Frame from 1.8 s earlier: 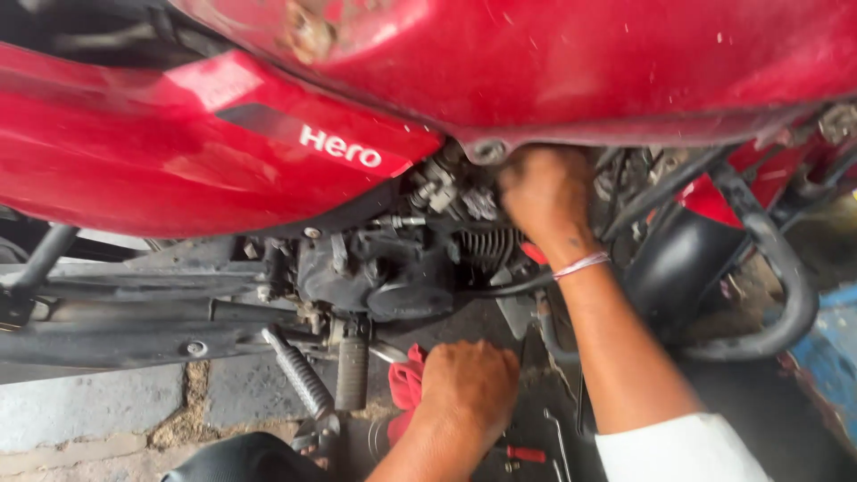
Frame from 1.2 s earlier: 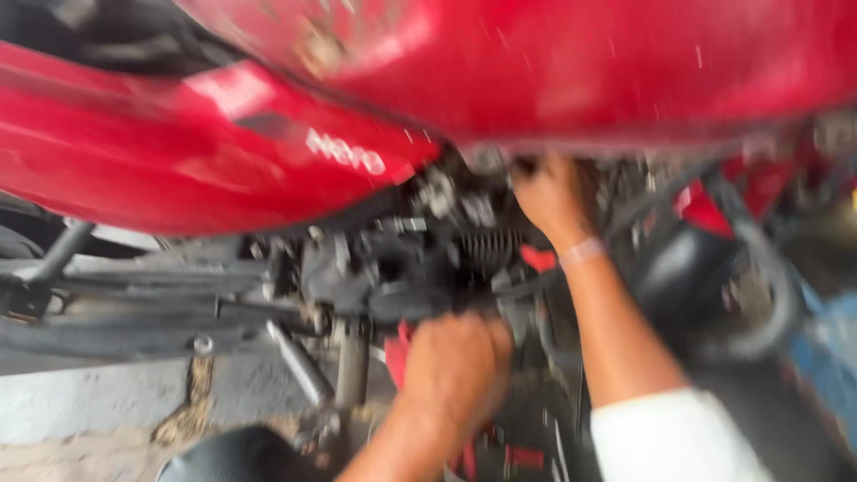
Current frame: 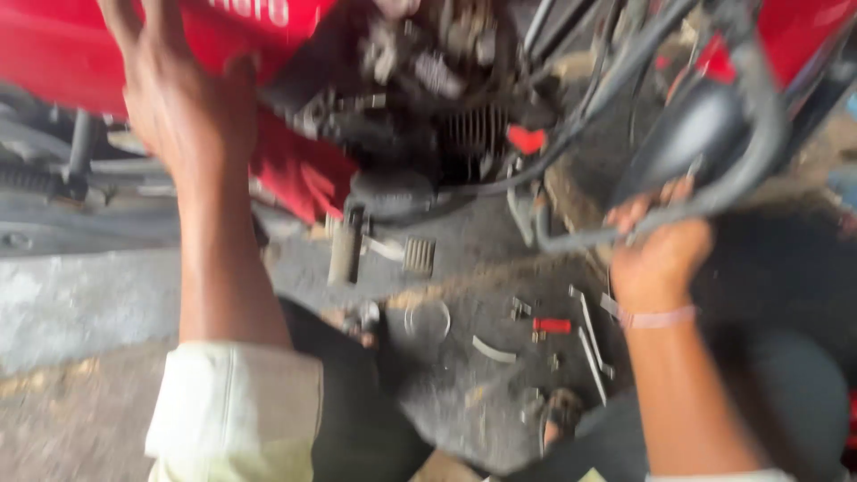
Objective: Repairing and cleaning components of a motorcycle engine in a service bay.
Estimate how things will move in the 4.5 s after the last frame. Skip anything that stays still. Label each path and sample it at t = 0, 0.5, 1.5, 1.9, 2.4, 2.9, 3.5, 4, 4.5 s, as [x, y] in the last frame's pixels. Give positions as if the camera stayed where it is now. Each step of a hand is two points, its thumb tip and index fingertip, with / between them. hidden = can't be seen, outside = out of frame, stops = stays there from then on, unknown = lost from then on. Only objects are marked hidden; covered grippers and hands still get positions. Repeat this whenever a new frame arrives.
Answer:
red cloth rag: [300, 171] [412, 226] [430, 255] [426, 253] [433, 249] [439, 250] stops
left hand: [255, 74]/outside [414, 144]/[405, 117] [449, 154]/[446, 155] [440, 153]/[438, 158] [435, 148]/[436, 154] [435, 147]/[437, 151] [434, 153]/[432, 152] stops

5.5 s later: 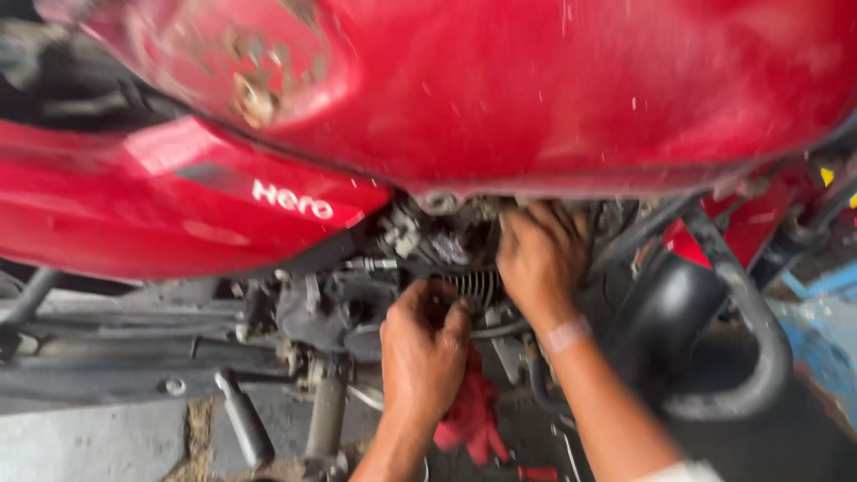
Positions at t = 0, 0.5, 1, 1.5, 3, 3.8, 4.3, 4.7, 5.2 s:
left hand: [461, 303]/[455, 298] [461, 304]/[455, 299] [461, 308]/[458, 302] [460, 303]/[455, 296] [462, 296]/[458, 290] [461, 297]/[456, 293] [456, 295]/[451, 288] [461, 296]/[455, 290] [455, 291]/[448, 281]
right hand: [513, 210]/[512, 206] [530, 214]/[529, 217] [527, 225]/[525, 220] [530, 228]/[523, 219] [528, 208]/[526, 198] [527, 242]/[524, 231] [519, 203]/[524, 203] [513, 215]/[520, 226] [503, 240]/[498, 224]

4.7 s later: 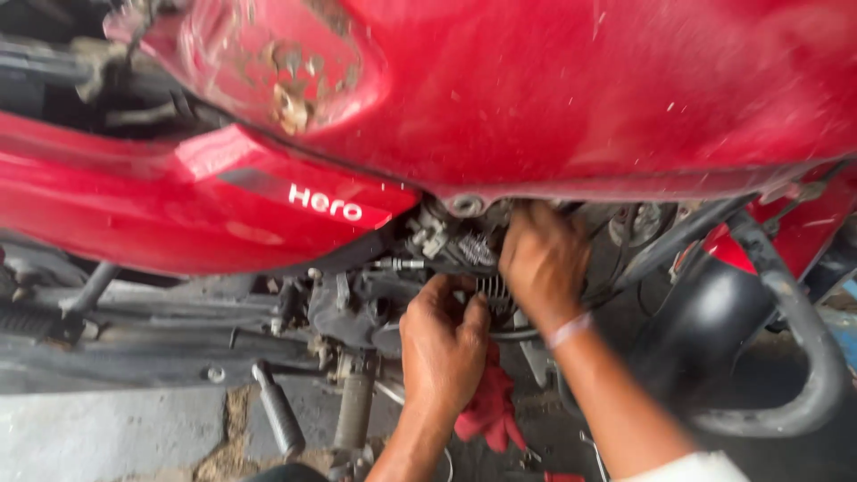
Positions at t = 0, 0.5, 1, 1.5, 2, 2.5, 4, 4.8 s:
red cloth rag: [491, 406] [489, 405] [482, 421] [475, 406] [479, 406] [474, 411] [468, 367] [514, 325]
short curved grey hose: hidden hidden hidden hidden hidden hidden outside [466, 470]
left hand: [477, 299]/[472, 292] [472, 293]/[466, 283] [468, 298]/[465, 289] [465, 296]/[462, 289] [465, 294]/[461, 286] [462, 292]/[458, 287] [431, 256]/[423, 264] [490, 277]/[488, 294]
right hand: [534, 217]/[541, 228] [523, 242]/[518, 226] [527, 237]/[524, 225] [536, 202]/[540, 183] [537, 202]/[543, 182] [531, 199]/[533, 182] [529, 273]/[531, 274] [476, 474]/[473, 470]

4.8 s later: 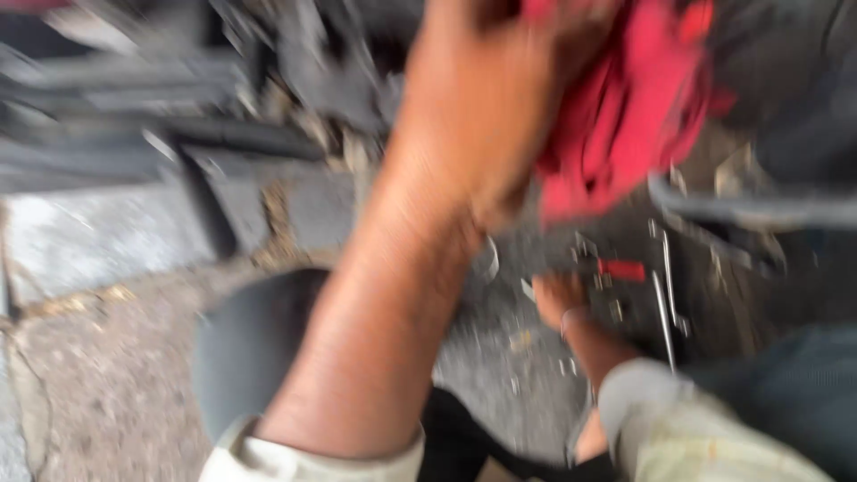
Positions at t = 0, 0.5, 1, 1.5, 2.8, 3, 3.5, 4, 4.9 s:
red cloth rag: [627, 114] [602, 120] [727, 233] [655, 180] [634, 154] [627, 145] [624, 140] [634, 142] [649, 134]
short curved grey hose: [530, 289] [667, 198] [738, 237] outside hidden hidden outside outside outside
left hand: [590, 17]/[581, 57] [558, 14]/[569, 9] [663, 204]/[621, 154] [632, 134]/[619, 111] [629, 150]/[610, 66] [625, 148]/[600, 63] [622, 144]/[602, 63] [638, 149]/[621, 62] [663, 151]/[645, 47]
right hand: [541, 292]/[538, 288] [646, 216]/[654, 217] [635, 266]/[637, 246] [756, 261]/[736, 247] outside outside outside outside outside

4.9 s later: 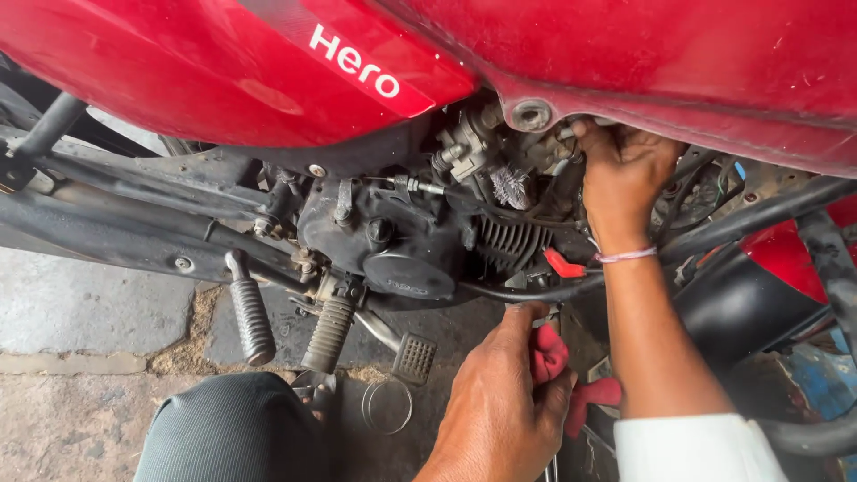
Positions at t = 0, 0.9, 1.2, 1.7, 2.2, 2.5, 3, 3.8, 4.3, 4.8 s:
red cloth rag: [556, 368] [569, 363] [556, 359] [517, 339] [500, 331] [530, 361] [520, 362] [514, 363] [514, 371] [511, 370]
short curved grey hose: [569, 133] [587, 120] hidden hidden hidden hidden hidden hidden hidden hidden
left hand: [566, 381]/[545, 312] [578, 390]/[553, 312] [566, 373]/[538, 306] [529, 342]/[492, 283] [509, 334]/[480, 281] [524, 305]/[506, 329] [502, 292]/[497, 302] [502, 294]/[497, 302] [498, 301]/[490, 309] [495, 299]/[488, 305]
right hand: [576, 120]/[613, 94] [568, 121]/[602, 87] [556, 135]/[568, 104] [532, 101]/[526, 99] [524, 111]/[523, 97] [503, 111]/[513, 95] [503, 93]/[507, 73] [505, 89]/[501, 81] [463, 117]/[462, 92] [454, 116]/[456, 101]

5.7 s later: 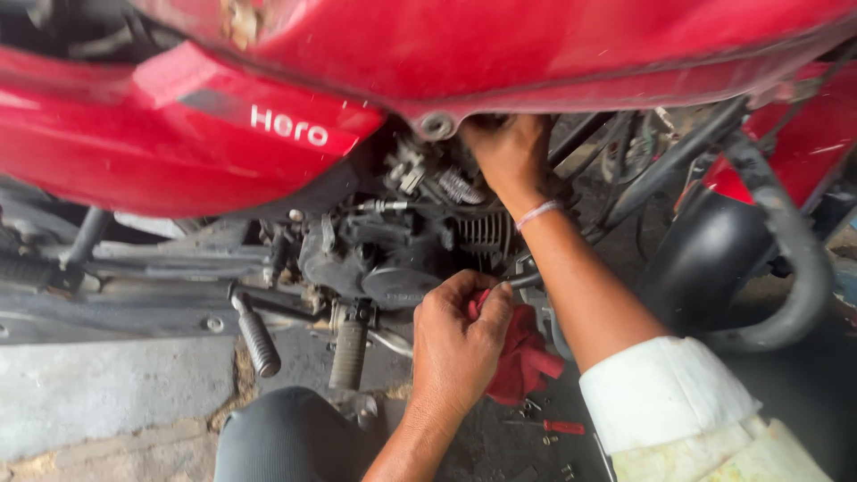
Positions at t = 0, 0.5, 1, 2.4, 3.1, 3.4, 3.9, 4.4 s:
red cloth rag: [520, 356] [644, 437] outside [602, 300] [600, 333] [597, 300] [603, 263] [558, 218]
left hand: [503, 285]/[498, 292] [678, 361]/[663, 362] outside/[759, 459] [577, 270]/[588, 274] [573, 275]/[582, 283] [569, 271]/[578, 276] [567, 261]/[581, 261] [558, 270]/[557, 248]
right hand: [456, 115]/[494, 84] [654, 442]/[649, 425] outside [528, 214]/[555, 134] [569, 196]/[591, 138] [650, 257]/[639, 226] [677, 152]/[651, 164] [546, 180]/[558, 141]

